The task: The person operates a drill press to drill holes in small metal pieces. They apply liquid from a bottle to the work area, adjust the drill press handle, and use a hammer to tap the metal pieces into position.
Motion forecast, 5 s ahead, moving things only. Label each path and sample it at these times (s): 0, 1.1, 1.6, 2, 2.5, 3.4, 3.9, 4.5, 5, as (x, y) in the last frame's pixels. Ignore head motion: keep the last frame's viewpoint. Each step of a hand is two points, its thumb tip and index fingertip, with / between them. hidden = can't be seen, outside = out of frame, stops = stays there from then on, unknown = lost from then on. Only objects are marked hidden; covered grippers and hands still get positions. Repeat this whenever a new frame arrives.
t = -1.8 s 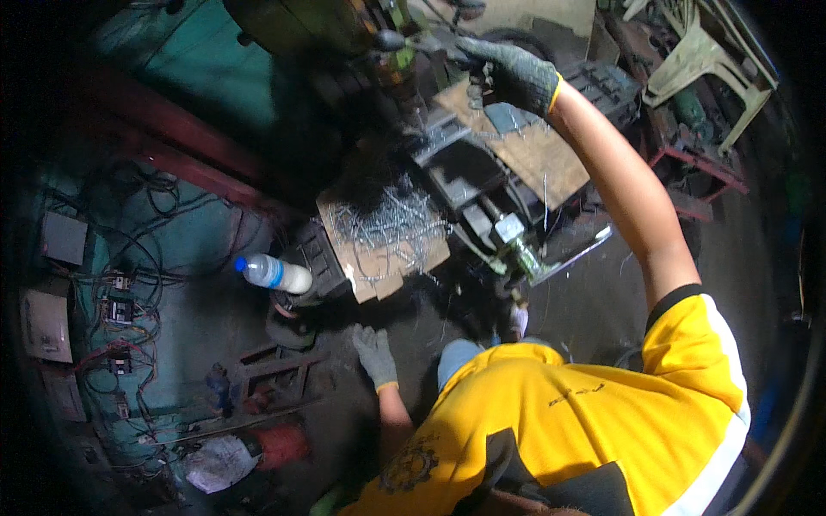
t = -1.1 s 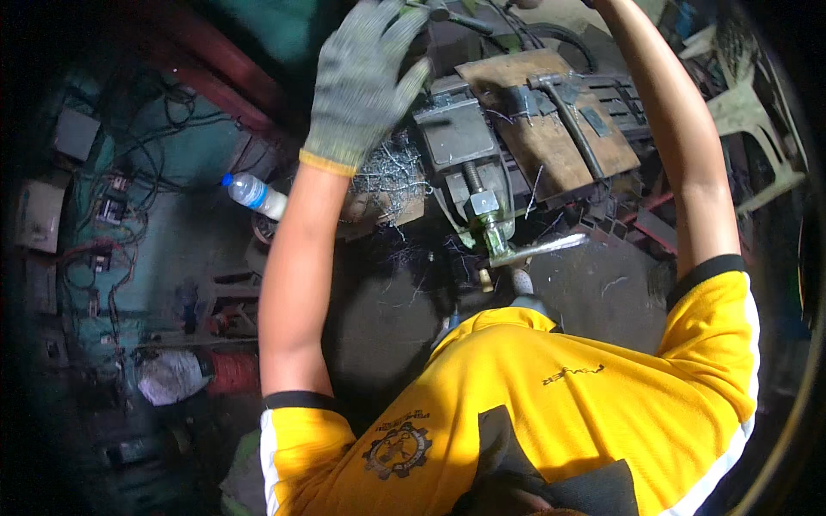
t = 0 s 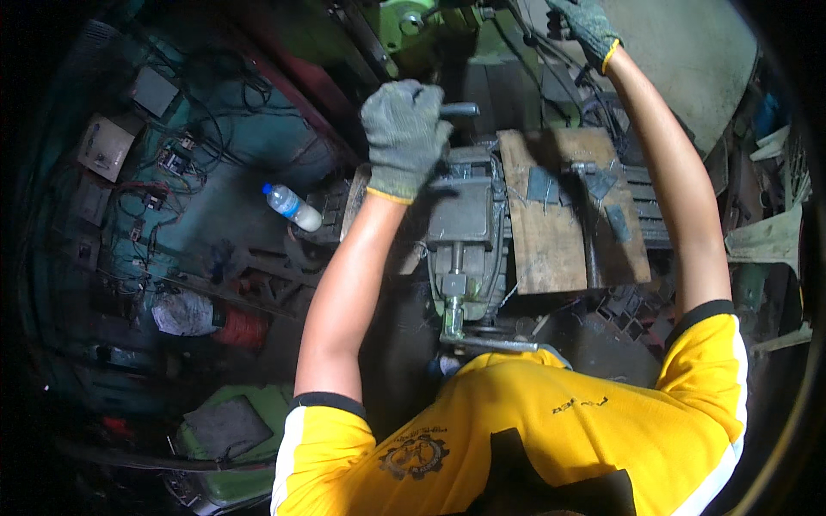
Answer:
machine lever with black tapered knob: hidden hidden outside hidden hidden (474, 44) (474, 44) hidden hidden
left hand: (451, 120)/(439, 92) outside (514, 4)/outside (500, 45)/(490, 42) (490, 67)/(484, 64) (323, 232)/(320, 208) (309, 284)/(302, 267) (333, 300)/(327, 286) (349, 304)/(343, 288)
right hand: (553, 3)/(551, 10) outside/(503, 0) (503, 14)/outside (503, 12)/outside (508, 7)/(500, 1) outside outside (462, 13)/(464, 5) (531, 19)/outside

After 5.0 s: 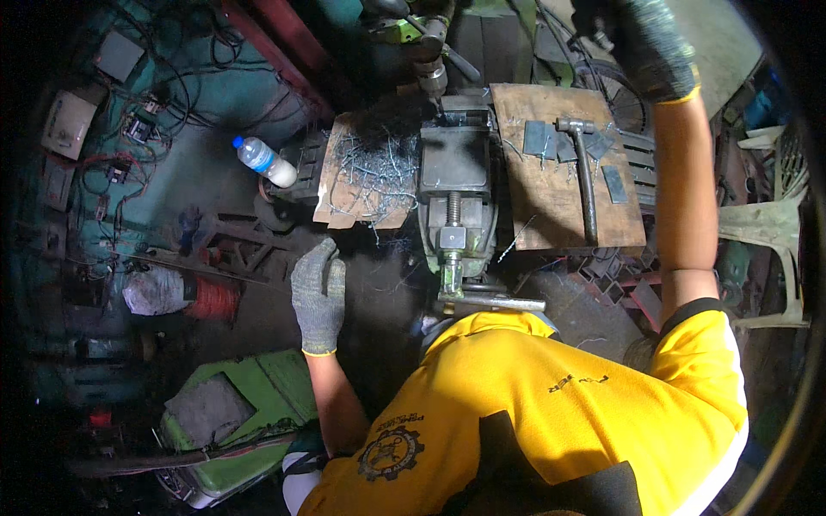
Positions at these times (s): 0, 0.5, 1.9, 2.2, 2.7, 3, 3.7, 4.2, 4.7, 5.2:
metal hammer: (583, 174) (583, 174) (583, 174) (586, 172) (581, 167) (590, 168) (560, 264) (532, 323) (519, 332) (516, 323)
left hand: (336, 264)/(330, 246) (337, 263)/(332, 247) (417, 269)/(419, 257) (502, 314)/(506, 302) (529, 306)/(523, 303) (534, 309)/(533, 300) (550, 340)/(540, 323) (502, 369)/(496, 355) (499, 388)/(494, 375) (494, 374)/(480, 334)
right hand: outside outside (713, 156)/(716, 148) (574, 182)/(591, 177) (573, 191)/(583, 187) (585, 188)/(590, 181) (538, 281)/(541, 287) (507, 347)/(508, 341) (501, 359)/(500, 358) (498, 337)/(496, 332)

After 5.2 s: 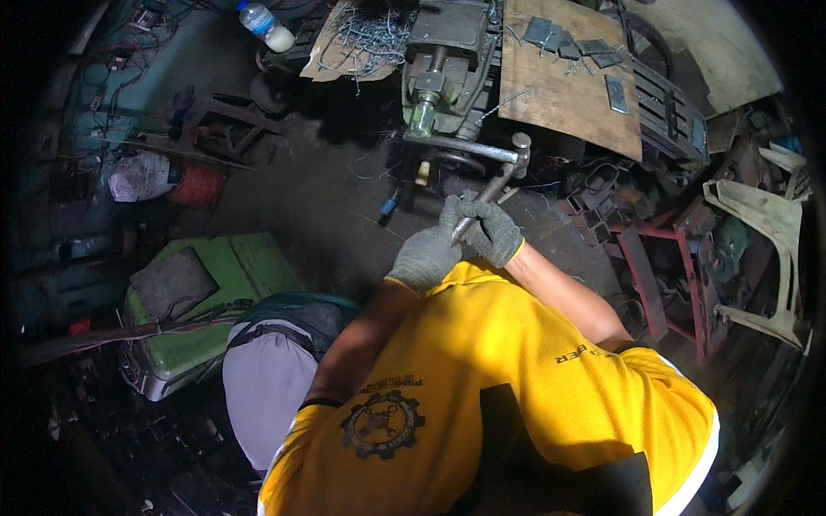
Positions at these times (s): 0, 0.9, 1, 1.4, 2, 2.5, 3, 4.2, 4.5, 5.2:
metal hammer: (488, 193) (561, 158) (524, 125) (483, 156) (497, 222) (501, 220) (497, 227) (575, 83) (570, 75) (574, 68)
steel vise crank handle: (462, 146) (462, 146) (462, 146) (462, 146) (462, 146) (462, 146) (462, 146) (384, 132) (429, 177) (419, 154)
left hand: (455, 246)/(447, 199) (493, 235)/(485, 176) (483, 221)/(443, 154) (463, 227)/(441, 180) (469, 275)/(479, 271) (486, 258)/(489, 250) (481, 268)/(484, 254) (388, 113)/(388, 114) (451, 182)/(448, 175) (414, 159)/(415, 146)
right hand: (465, 205)/(464, 201) (510, 191)/(520, 169) (474, 168)/(489, 141) (456, 183)/(454, 175) (462, 220)/(462, 227) (469, 211)/(471, 219) (461, 220)/(463, 230) (579, 110)/(586, 103) (576, 102)/(584, 93) (586, 86)/(597, 74)

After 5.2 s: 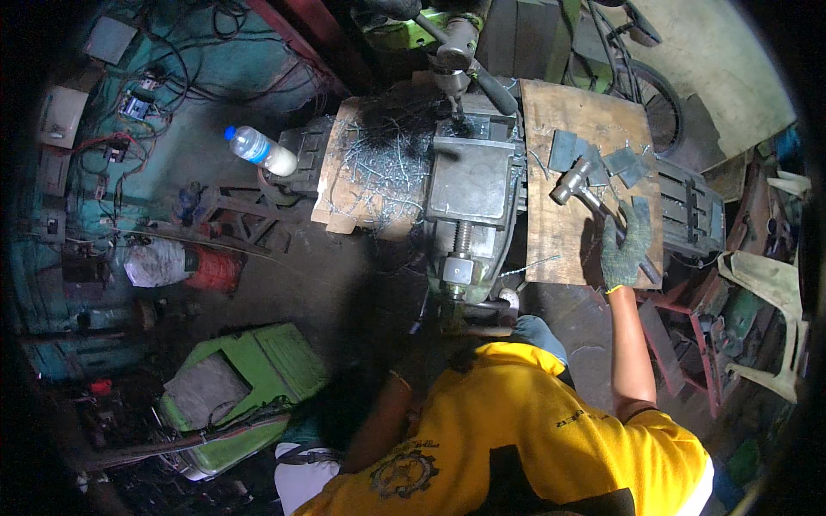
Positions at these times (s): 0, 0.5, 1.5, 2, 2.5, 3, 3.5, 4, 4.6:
left hand: (442, 324)/(442, 307) (419, 130)/(410, 127) (428, 115)/(442, 116) (428, 150)/(425, 131) (435, 143)/(434, 130) (438, 126)/(435, 130) (434, 141)/(437, 128) (405, 136)/(408, 117) (362, 156)/(366, 149)
right hand: (613, 221)/(625, 206) (505, 135)/(506, 130) (628, 9)/outside unknown

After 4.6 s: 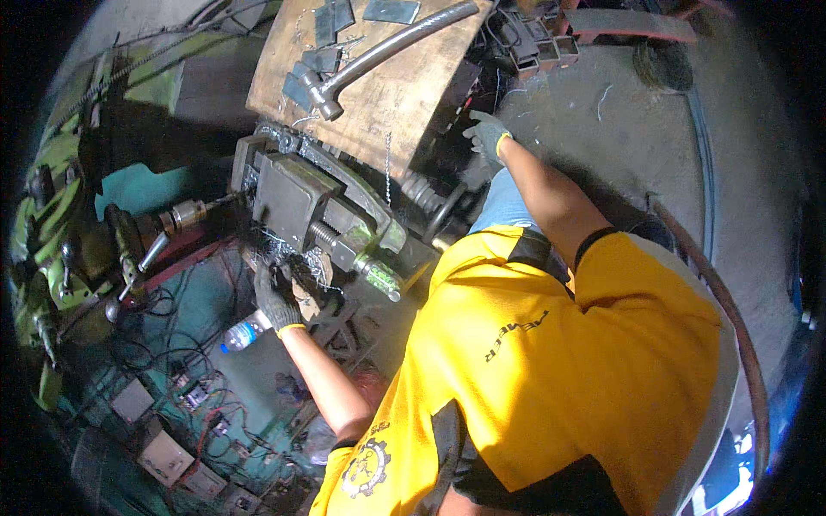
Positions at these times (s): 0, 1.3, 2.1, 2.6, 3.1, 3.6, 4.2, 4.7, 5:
long spiral metal shaving: (388, 168) (388, 168) (388, 168) (388, 168) (328, 129) (376, 91) hidden hidden hidden
left hand: (264, 271)/(264, 262) (282, 280)/(289, 272) (307, 309)/(306, 300) (278, 273)/(273, 268) (347, 158)/(320, 143) (373, 129)/(365, 124) (247, 235)/(243, 237) (256, 251)/(242, 250) (253, 254)/(239, 250)
right hand: (471, 125)/(469, 112) (458, 113)/(454, 115) (518, 88)/(517, 92) (316, 81)/(319, 84) (303, 63)/(289, 71) outside/(346, 2) (239, 88)/(238, 95) (270, 147)/(268, 144) (266, 154)/(263, 151)

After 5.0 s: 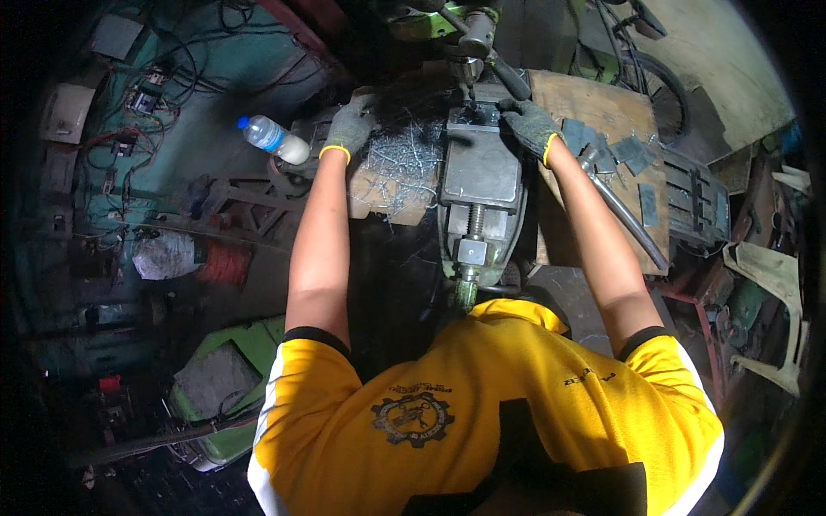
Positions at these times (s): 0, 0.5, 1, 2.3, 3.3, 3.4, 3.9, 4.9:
small drilled metal plate: (475, 116) (473, 116) (474, 118) (375, 123) (380, 140) (380, 139) (371, 139) (370, 154)
left hand: (376, 117)/(372, 96) (428, 114)/(430, 106) (448, 115)/(448, 108) (358, 119)/(355, 103) (361, 157)/(357, 144) (369, 163)/(358, 145) (357, 153)/(364, 143) (355, 170)/(363, 155)
right hand: (506, 115)/(501, 105) (505, 109)/(498, 100) (507, 121)/(495, 101) (572, 153)/(571, 129) (402, 124)/(404, 116) (397, 119)/(402, 110) (405, 154)/(371, 142) (449, 164)/(448, 148)

